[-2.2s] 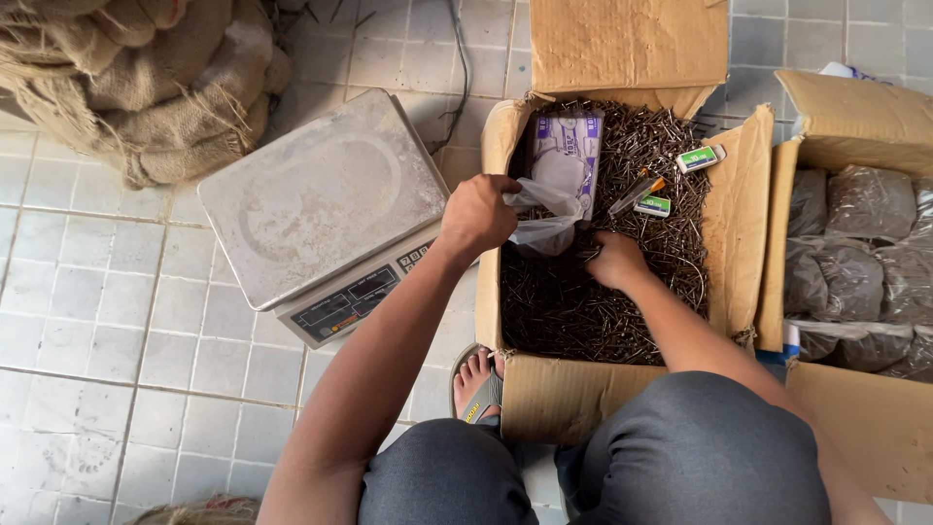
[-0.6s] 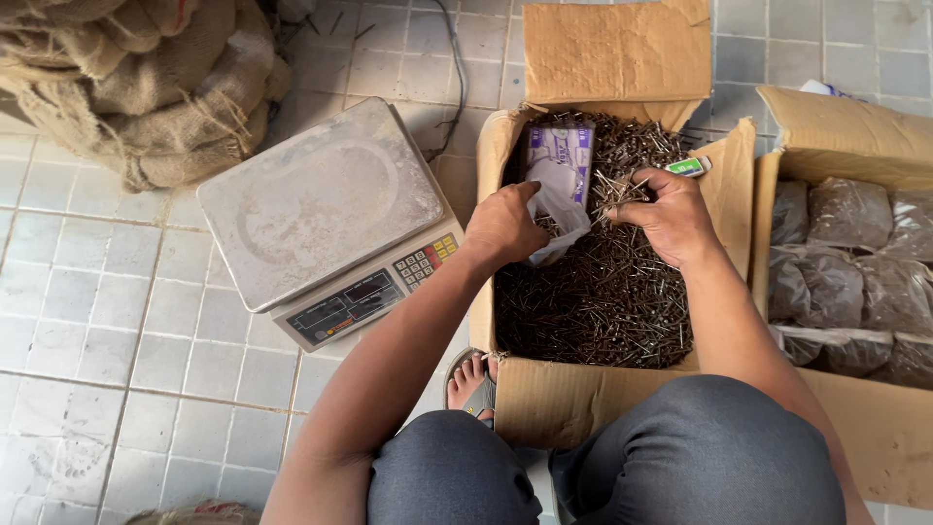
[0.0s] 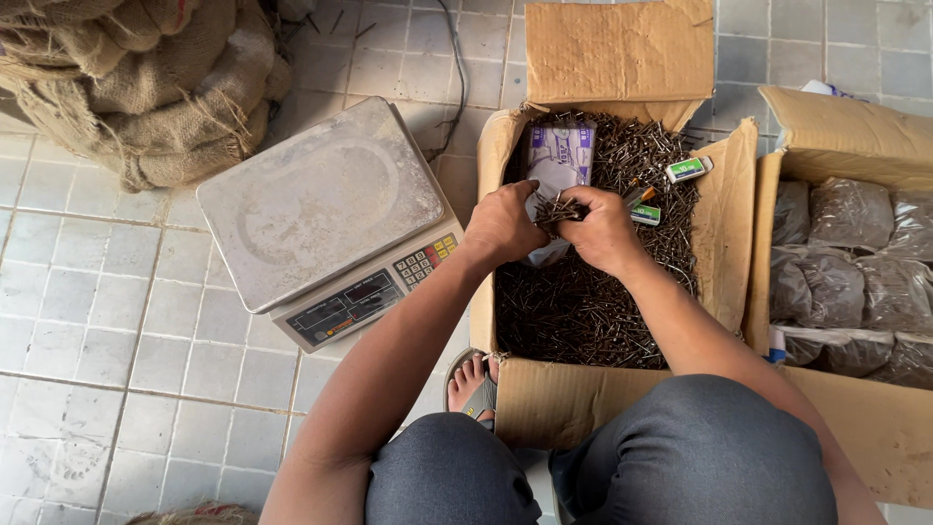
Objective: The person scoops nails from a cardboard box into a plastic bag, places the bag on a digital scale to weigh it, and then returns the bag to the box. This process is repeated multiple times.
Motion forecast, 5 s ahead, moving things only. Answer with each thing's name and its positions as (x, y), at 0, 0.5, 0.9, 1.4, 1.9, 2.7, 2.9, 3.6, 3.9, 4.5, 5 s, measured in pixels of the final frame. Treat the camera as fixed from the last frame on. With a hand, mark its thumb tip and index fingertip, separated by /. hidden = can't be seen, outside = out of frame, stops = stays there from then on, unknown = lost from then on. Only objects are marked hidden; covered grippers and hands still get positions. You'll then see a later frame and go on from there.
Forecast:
clear plastic bag of nails: (547, 233) (546, 223) (561, 230) (580, 215) (617, 186) (546, 181) (442, 191) (277, 226) (270, 221) (286, 220) (298, 201)
left hand: (542, 237)/(536, 186) (536, 222)/(531, 189) (537, 223)/(546, 209) (555, 172)/(576, 166) (613, 120)/(640, 118) (475, 135)/(521, 138) (366, 157)/(410, 156) (205, 222)/(232, 213) (199, 221)/(187, 202) (254, 220)/(251, 206) (285, 233)/(276, 216)
right hand: (546, 225)/(547, 206) (565, 205)/(583, 185) (588, 239)/(586, 240) (627, 207)/(629, 208) (688, 184)/(681, 154) (620, 118)/(605, 116) (507, 136)/(491, 136) (314, 172)/(300, 173) (250, 205)/(274, 164) (286, 220)/(286, 185) (313, 213)/(300, 185)

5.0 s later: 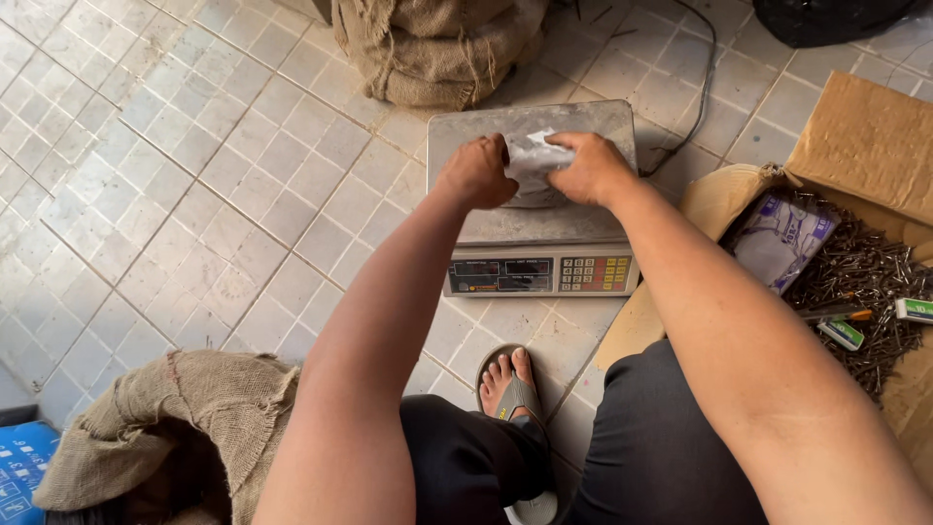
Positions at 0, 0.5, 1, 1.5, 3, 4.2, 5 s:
clear plastic bag of nails: (534, 163) (529, 156) (529, 137) (527, 131) (521, 138) (916, 265) (821, 348)
left hand: (508, 186)/(503, 167) (529, 157)/(505, 99) (537, 147)/(487, 82) (531, 145)/(477, 82) (513, 145)/(462, 98) (911, 184)/(896, 190) (802, 304)/(782, 294)
right hand: (546, 180)/(541, 150) (545, 152)/(553, 112) (547, 90)/(570, 72) (542, 83)/(560, 92) (527, 96)/(542, 83) outside (884, 335)/(870, 351)

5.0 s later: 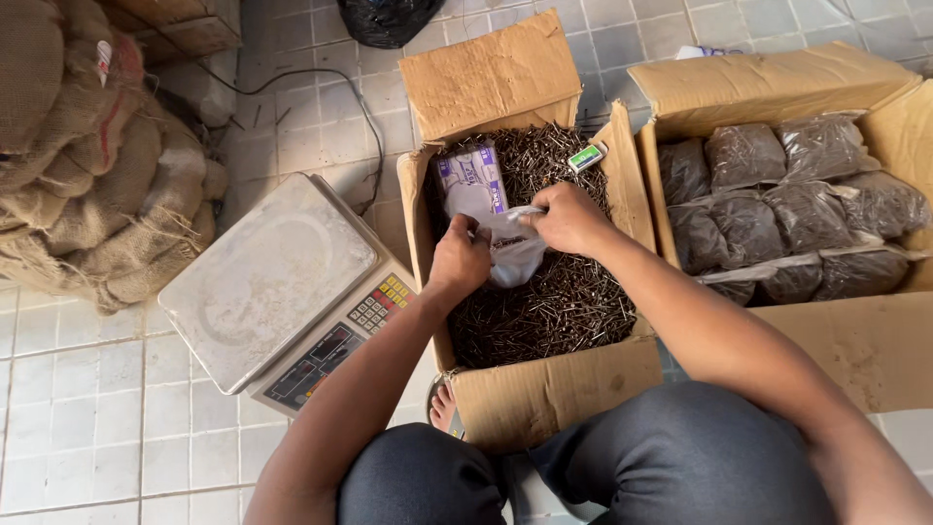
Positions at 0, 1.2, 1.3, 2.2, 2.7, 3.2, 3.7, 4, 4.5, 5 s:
small bunch of nails: hidden hidden hidden hidden (563, 248) (557, 213) (491, 237) hidden hidden hidden
left hand: (485, 228)/(477, 228) (479, 254)/(489, 228) (478, 256)/(492, 232) (491, 254)/(496, 230) (485, 255)/(494, 229) (482, 256)/(491, 222) (490, 251)/(494, 222) (486, 251)/(490, 222) (495, 249)/(495, 227) (506, 263)/(504, 236)
right hand: (519, 217)/(527, 231) (547, 314)/(547, 273) (550, 315)/(548, 278) (563, 297)/(558, 290) (568, 261)/(562, 245) (562, 229)/(552, 207) (505, 235)/(488, 226) (517, 217)/(505, 205) (533, 314)/(534, 290) (545, 309)/(547, 302)

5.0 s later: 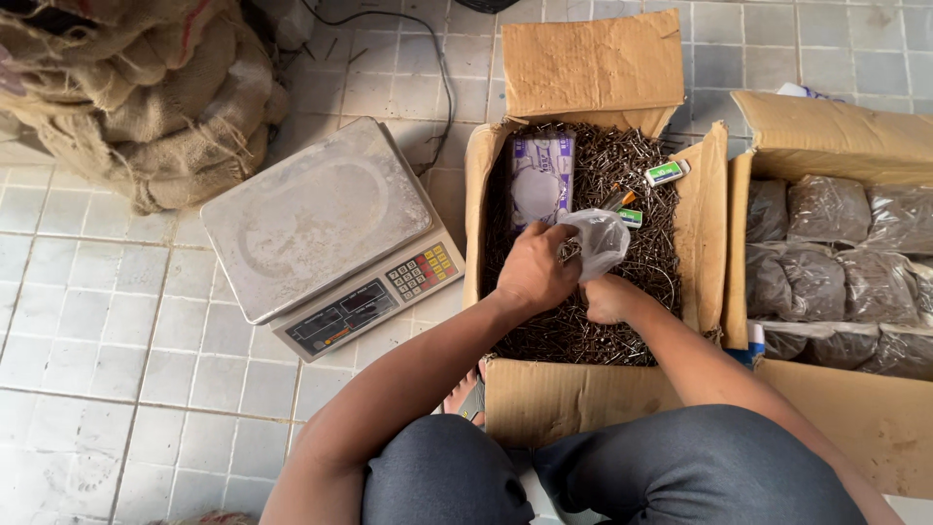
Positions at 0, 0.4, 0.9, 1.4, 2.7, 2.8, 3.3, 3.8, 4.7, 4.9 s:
small bunch of nails: hidden hidden (633, 232) (645, 222) (640, 228) (646, 229) (652, 231) (607, 230) hidden hidden
left hand: (576, 260)/(579, 233) (567, 250)/(572, 228) (558, 237)/(562, 220) (558, 236)/(560, 217) (559, 243)/(566, 217) (559, 244)/(565, 218) (550, 252)/(569, 225) stops
right hand: (588, 315)/(590, 309) (599, 309)/(596, 306) (638, 239)/(635, 225) (652, 228)/(654, 209) (654, 226)/(658, 215) (661, 226)/(662, 217) (662, 228)/(660, 220) (619, 237)/(607, 227) (585, 318)/(583, 306) (584, 315)/(579, 306)

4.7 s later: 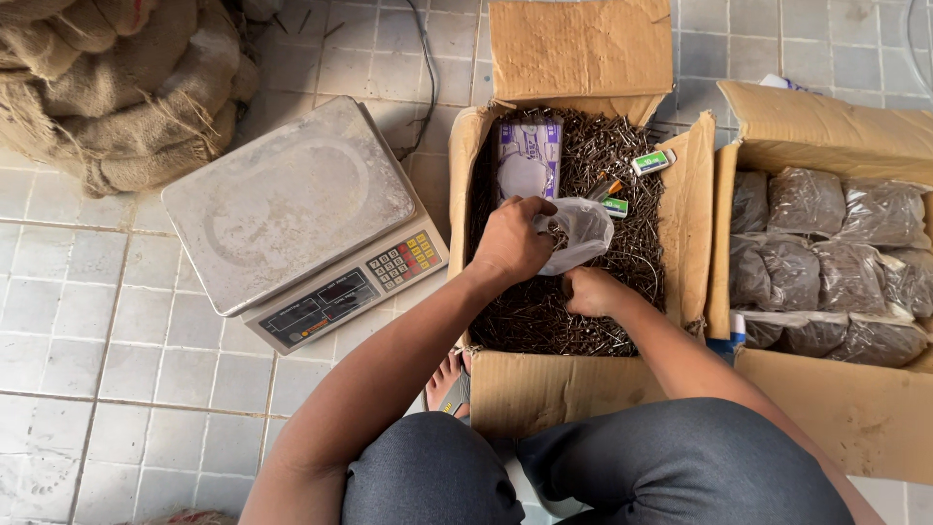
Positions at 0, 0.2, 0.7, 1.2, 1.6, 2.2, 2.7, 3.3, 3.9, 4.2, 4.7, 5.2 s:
clear plastic bag of nails: (576, 233) (577, 234) (576, 232) (574, 233) (576, 232) (569, 238) (571, 230) (567, 233) (613, 179) (604, 198) (592, 203) (582, 210)
small bunch of nails: hidden hidden (614, 244) (632, 214) (647, 207) (570, 222) hidden hidden hidden hidden hidden hidden
left hand: (542, 236)/(553, 214) (544, 239)/(554, 217) (545, 231)/(554, 209) (545, 230)/(553, 208) (544, 232)/(552, 206) (546, 232)/(552, 208) (544, 230)/(553, 208) (543, 228)/(550, 212) (571, 112)/(618, 94) (570, 141)/(595, 132) (554, 155)/(580, 146) (555, 158)/(581, 147)
right hand: (571, 307)/(568, 294) (569, 304)/(564, 295) (613, 251)/(607, 236) (646, 221)/(645, 204) (661, 209)/(664, 197) (588, 225)/(584, 209) (609, 207)/(611, 202) (586, 218)/(590, 231) (691, 129)/(705, 152) (694, 137)/(681, 149) (678, 154)/(667, 168) (665, 158)/(658, 165)

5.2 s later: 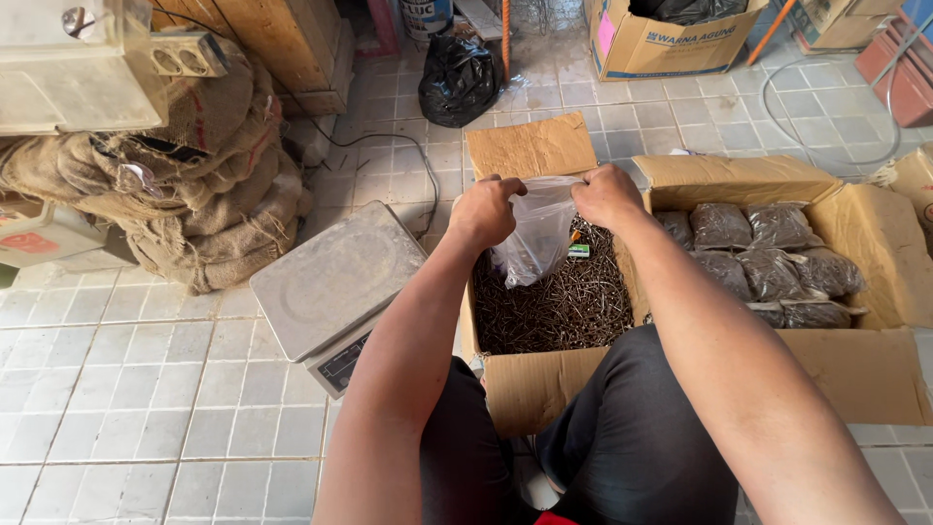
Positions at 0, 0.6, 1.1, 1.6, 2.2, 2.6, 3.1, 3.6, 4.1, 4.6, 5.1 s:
clear plastic bag of nails: (534, 233) (535, 229) (530, 226) (452, 209) (322, 256) (321, 255) (317, 259) (316, 260) (313, 281) (311, 275) (306, 272)
left hand: (509, 204)/(524, 196) (509, 204)/(522, 196) (501, 198)/(515, 189) (408, 190)/(422, 172) (281, 252)/(293, 234) (300, 250)/(307, 242) (309, 249)/(311, 257) (329, 299)/(328, 299) (329, 305)/(326, 307) (321, 284)/(300, 279) (302, 280)/(272, 278)
right hand: (573, 194)/(575, 202) (572, 190)/(575, 201) (569, 186)/(569, 194) (479, 154)/(479, 163) (349, 218)/(353, 226) (337, 230)/(344, 235) (328, 229)/(333, 230) (341, 249)/(339, 256) (331, 270)/(326, 274) (296, 261)/(298, 224) (306, 254)/(318, 231)

